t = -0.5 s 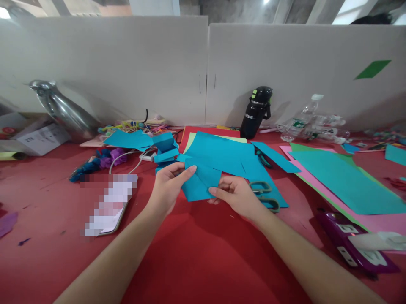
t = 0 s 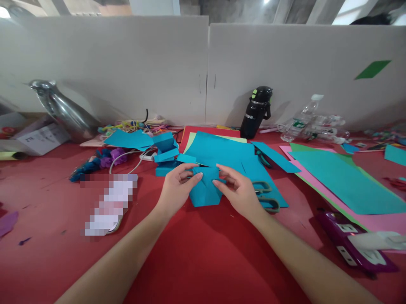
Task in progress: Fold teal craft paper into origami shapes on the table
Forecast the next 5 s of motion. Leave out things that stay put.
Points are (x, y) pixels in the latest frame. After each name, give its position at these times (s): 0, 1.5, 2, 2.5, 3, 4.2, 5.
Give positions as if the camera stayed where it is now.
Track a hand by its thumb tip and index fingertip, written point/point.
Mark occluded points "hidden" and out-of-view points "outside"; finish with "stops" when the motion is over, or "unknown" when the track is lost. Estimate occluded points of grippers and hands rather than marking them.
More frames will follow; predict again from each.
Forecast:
folded teal origami paper: (206, 186) (231, 220) (239, 235) (240, 233) (241, 236) (237, 232) (237, 229)
left hand: (204, 174)/(200, 168) (230, 203)/(226, 196) (234, 224)/(233, 213) (232, 226)/(233, 223) (234, 238)/(234, 230) (226, 210)/(234, 205) (230, 206)/(232, 199)
right hand: (215, 182)/(215, 166) (241, 212)/(239, 198) (247, 219)/(247, 217) (248, 224)/(243, 226) (258, 244)/(243, 229) (244, 210)/(237, 207) (244, 204)/(239, 197)

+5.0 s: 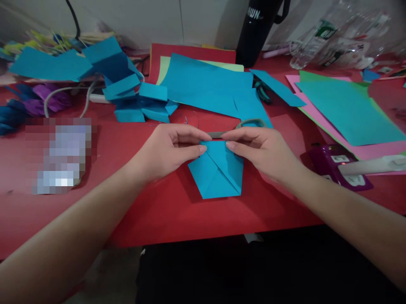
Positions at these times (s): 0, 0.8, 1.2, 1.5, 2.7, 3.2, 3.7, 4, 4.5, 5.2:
folded teal origami paper: (216, 171) (217, 171) (216, 176) (214, 177) (216, 180) stops
left hand: (209, 148)/(213, 141) (211, 144)/(210, 143) (209, 154)/(211, 151) (208, 156)/(212, 155) unknown
right hand: (227, 144)/(221, 137) (224, 147)/(219, 141) (221, 154)/(217, 150) (221, 158)/(216, 152) (235, 175)/(226, 175) (235, 179)/(231, 177) (232, 177)/(230, 170) (233, 175)/(231, 168) (238, 177)/(232, 168) (244, 178)/(231, 171)

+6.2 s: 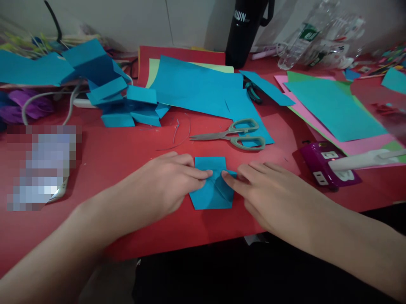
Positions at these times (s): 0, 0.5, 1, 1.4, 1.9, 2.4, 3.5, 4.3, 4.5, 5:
folded teal origami paper: (212, 183) (211, 183) (211, 184) (211, 184) (211, 184) (211, 184) (211, 184) (209, 185) (216, 151) (213, 160)
left hand: (188, 183)/(205, 188) (203, 162)/(201, 156) (210, 165)/(198, 155) (211, 169)/(198, 157) (209, 167)/(198, 157) (203, 166)/(196, 159) (203, 166)/(195, 155) (203, 162)/(209, 156) (199, 151)/(213, 150) (207, 177)/(210, 180)
right hand: (246, 192)/(225, 176) (244, 190)/(224, 176) (241, 186)/(225, 178) (247, 182)/(225, 176) (240, 184)/(215, 168) (250, 181)/(222, 170) (246, 185)/(227, 172) (220, 167)/(221, 164) (235, 150)/(229, 154) (232, 176)/(230, 184)

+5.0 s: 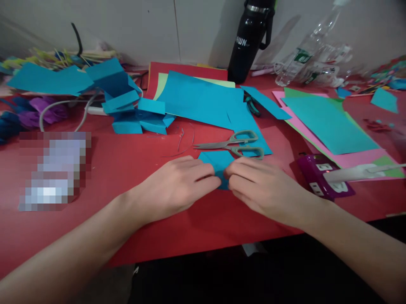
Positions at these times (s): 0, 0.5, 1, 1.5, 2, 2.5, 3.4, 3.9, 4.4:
left hand: (211, 184)/(213, 187) (212, 180)/(213, 184) (208, 173)/(211, 179) (209, 174)/(211, 177) (207, 177)/(217, 182) (204, 179)/(214, 185) (189, 180)/(213, 188) (182, 179)/(207, 189) unknown
right hand: (233, 184)/(232, 192) (227, 183)/(222, 184) (227, 174)/(228, 183) (227, 174)/(235, 181) (232, 176)/(232, 174) (225, 178)/(234, 179) (225, 179)/(234, 177) (230, 179)/(235, 177) (221, 180)/(234, 178)

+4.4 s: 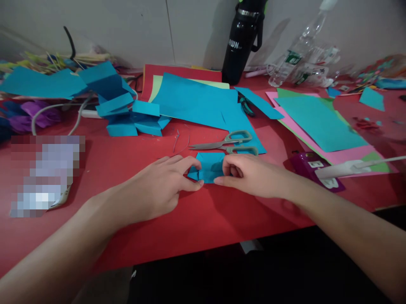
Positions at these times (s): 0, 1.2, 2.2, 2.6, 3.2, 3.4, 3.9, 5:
folded teal origami paper: (210, 168) (212, 168) (210, 163) (195, 154) stops
scissors with gray-green handles: (223, 144) (223, 144) (238, 152) (245, 159) (239, 165) (239, 165) (239, 166) (248, 163)
right hand: (216, 180)/(229, 177) (224, 181)/(227, 172) (250, 167)/(248, 161) (252, 173)/(248, 161) (240, 178)/(245, 170) (240, 179)/(245, 169) (239, 178)/(244, 172) (247, 181)/(249, 168)

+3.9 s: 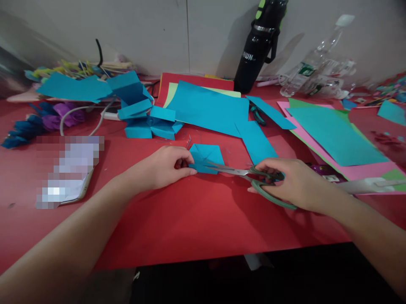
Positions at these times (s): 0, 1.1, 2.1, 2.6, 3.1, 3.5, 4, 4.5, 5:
scissors with gray-green handles: (250, 174) (259, 171) (256, 176) (255, 177) (254, 176) (254, 177) (254, 177) (263, 176) (259, 178)
left hand: (196, 171)/(191, 169) (195, 171)/(192, 170) (211, 170)/(208, 172) stops
right hand: (250, 187)/(255, 180) (258, 190)/(260, 177) (258, 190)/(261, 182) (257, 191)/(261, 183) (256, 189)/(262, 184) (257, 188)/(262, 184) (258, 187)/(262, 183) (264, 191)/(268, 182) (260, 193)/(266, 187)

